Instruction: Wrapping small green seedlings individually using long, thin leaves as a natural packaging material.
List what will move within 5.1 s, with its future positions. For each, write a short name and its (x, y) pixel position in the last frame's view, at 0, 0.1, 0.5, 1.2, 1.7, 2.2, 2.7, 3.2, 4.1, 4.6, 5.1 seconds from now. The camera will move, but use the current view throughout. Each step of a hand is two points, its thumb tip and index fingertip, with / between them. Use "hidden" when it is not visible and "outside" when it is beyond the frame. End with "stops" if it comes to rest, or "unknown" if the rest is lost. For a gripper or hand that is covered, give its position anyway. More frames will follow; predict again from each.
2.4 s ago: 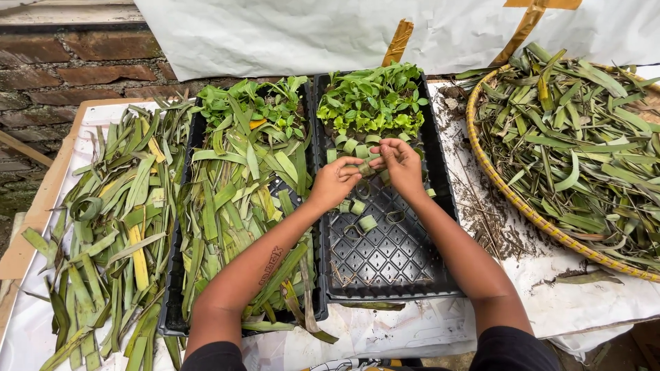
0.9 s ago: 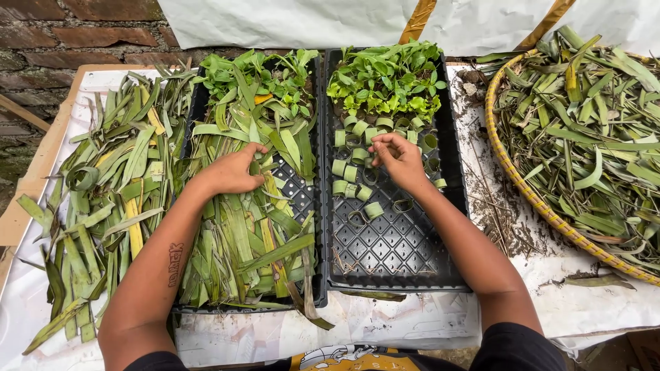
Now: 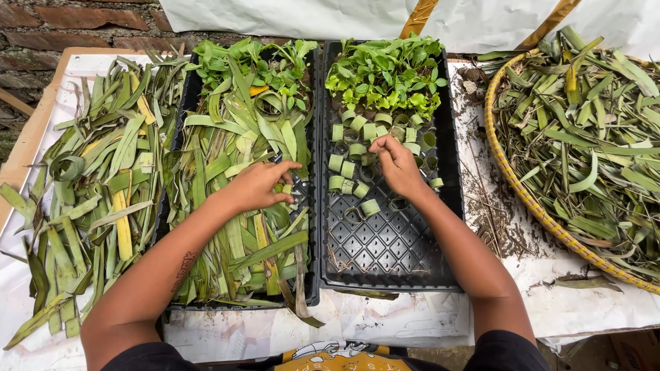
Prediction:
green leaf strip for rolling: hidden hidden (285, 158) (322, 151) (311, 167) (321, 155) (315, 169) (296, 181) (312, 180) (308, 174) (311, 174)
left hand: (292, 202)/(297, 172) (289, 190)/(299, 163) (286, 162)/(279, 133) (258, 150)/(242, 114) (309, 191)/(297, 169) (294, 175)/(285, 156) (300, 181)/(296, 148) (279, 161)/(265, 136) (313, 187)/(310, 165) (306, 178)/(310, 161) (295, 173)/(301, 161)
right hand: (385, 149)/(372, 149) (367, 157)/(361, 155) (311, 193)/(310, 175) (322, 153)/(319, 167) (318, 183)/(307, 179) (339, 155)/(327, 151) (325, 163)/(324, 162) (310, 202)/(329, 205) (320, 177)/(317, 167) (310, 178)/(307, 173) (318, 172)/(317, 181)

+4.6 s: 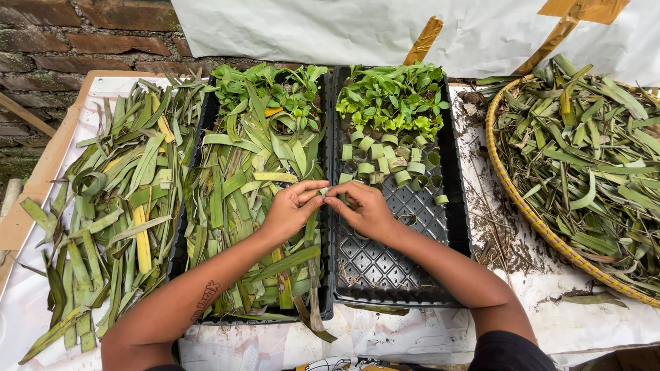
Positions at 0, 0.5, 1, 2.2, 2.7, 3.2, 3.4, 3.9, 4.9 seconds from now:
green leaf strip for rolling: (325, 193) (327, 193) (332, 196) (324, 205) (326, 212) (325, 215) (325, 215) (323, 207) (327, 202)
left hand: (322, 197)/(327, 181) (313, 192)/(318, 181) (326, 212)/(330, 194) (316, 207)/(318, 180) (323, 209)/(325, 191) (323, 211)/(329, 200) (324, 216)/(327, 194) (312, 210)/(324, 180) (319, 205)/(328, 182)
right hand: (328, 197)/(325, 192) (334, 191)/(333, 199) (329, 198)/(331, 198) (337, 207)/(331, 197) (333, 205)/(328, 197) (333, 212)/(327, 205) (332, 210)/(324, 205) (329, 205)/(326, 209) (328, 206)/(329, 212)

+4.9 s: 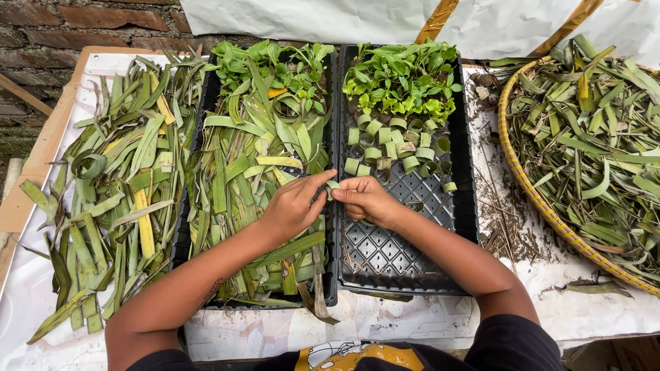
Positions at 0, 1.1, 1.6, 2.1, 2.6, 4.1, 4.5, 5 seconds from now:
green leaf strip for rolling: (332, 187) (319, 191) (333, 190) (353, 189) (331, 192) (342, 190) (337, 192) (340, 186)
left hand: (323, 190)/(334, 167) (304, 166)/(279, 144) (319, 183)/(321, 173) (334, 206)/(350, 207) (318, 177)/(307, 154) (343, 213)/(341, 198) (327, 188)/(316, 173) (335, 193)/(318, 170)
right hand: (332, 191)/(334, 197) (331, 220)/(326, 220) (339, 190)/(339, 203) (360, 166)/(348, 173) (337, 194)/(333, 199) (349, 183)/(339, 186) stops

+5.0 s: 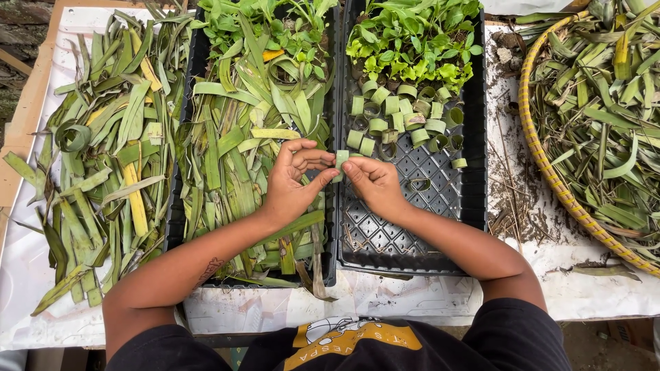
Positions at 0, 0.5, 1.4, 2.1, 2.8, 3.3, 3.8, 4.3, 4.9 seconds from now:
green leaf strip for rolling: (340, 163) (341, 164) (339, 174) (339, 174) (326, 152) (328, 154) (334, 161) (334, 159) (337, 166)
left hand: (335, 171)/(316, 145) (336, 173)/(322, 136) (335, 185)/(329, 134) (336, 184)/(331, 140) (327, 159)/(304, 133) (329, 159)/(307, 143) (336, 166)/(317, 147) (332, 165)/(322, 152) (333, 169)/(323, 152)
right hand: (347, 164)/(337, 166) (347, 165)/(336, 164) (349, 170)/(335, 159) (347, 173)/(340, 167) (345, 162)/(332, 161) (347, 157)/(343, 151) (347, 160)/(344, 154) (359, 156)/(354, 158) (358, 161)/(350, 163)

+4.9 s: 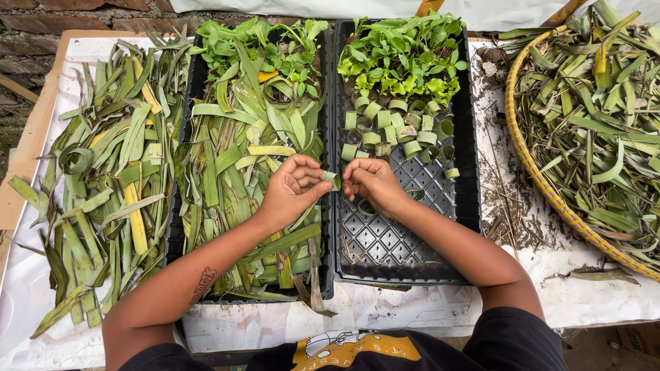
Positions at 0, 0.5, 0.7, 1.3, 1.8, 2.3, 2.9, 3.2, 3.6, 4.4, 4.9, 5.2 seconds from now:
green leaf strip for rolling: (331, 180) (337, 183) (332, 184) (330, 182) (335, 194) (331, 196) (334, 181) (335, 181) (337, 185) (337, 179) stops
left hand: (327, 183)/(317, 167) (330, 188)/(322, 170) (329, 186)/(321, 170) (327, 185)/(319, 171) (330, 194)/(331, 170) (329, 191)/(332, 170) (329, 186)/(326, 167) (329, 182)/(329, 168) (332, 185)/(325, 166) stops
right hand: (352, 175)/(344, 177) (351, 173)/(343, 168) (344, 180)/(338, 175) (350, 178)/(341, 184) (341, 195)/(368, 184) (334, 199)/(365, 196) (343, 179)/(362, 194) (341, 177)/(362, 192) (338, 180)/(361, 192) (344, 176)/(362, 189) (343, 178)/(360, 192) (340, 180)/(358, 195)

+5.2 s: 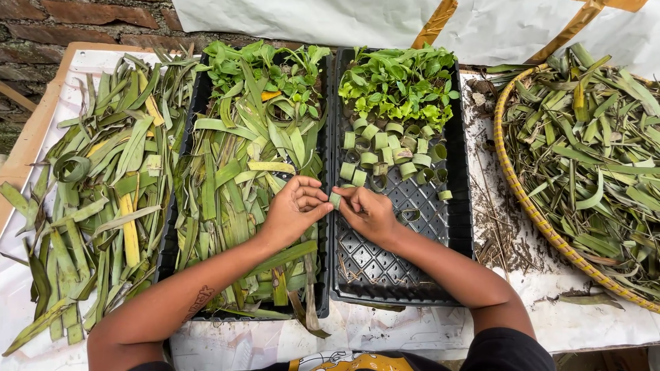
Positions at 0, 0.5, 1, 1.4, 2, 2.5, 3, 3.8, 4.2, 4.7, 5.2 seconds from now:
green leaf strip for rolling: (335, 200) (329, 195) (322, 191) (326, 193) (330, 203) (329, 207) (331, 216) (321, 197) (321, 195) (325, 199) (315, 188)
left hand: (329, 207)/(319, 186) (331, 206)/(320, 182) (323, 202)/(310, 174) (323, 204)/(312, 177) (327, 214)/(323, 181) (323, 220)/(321, 184) (324, 226)/(326, 189) (319, 203)/(309, 182) (321, 200)/(308, 184) (323, 204)/(311, 190) (313, 192)/(301, 181)
right hand: (339, 200)/(357, 215) (337, 193)/(356, 207) (345, 222)/(353, 218) (347, 224)/(352, 222) (351, 188)/(344, 180) (359, 187)/(352, 182) (339, 228)/(327, 207) (356, 197)/(343, 191) (344, 199)/(347, 194) (336, 207)/(336, 208) (345, 218)/(347, 213)

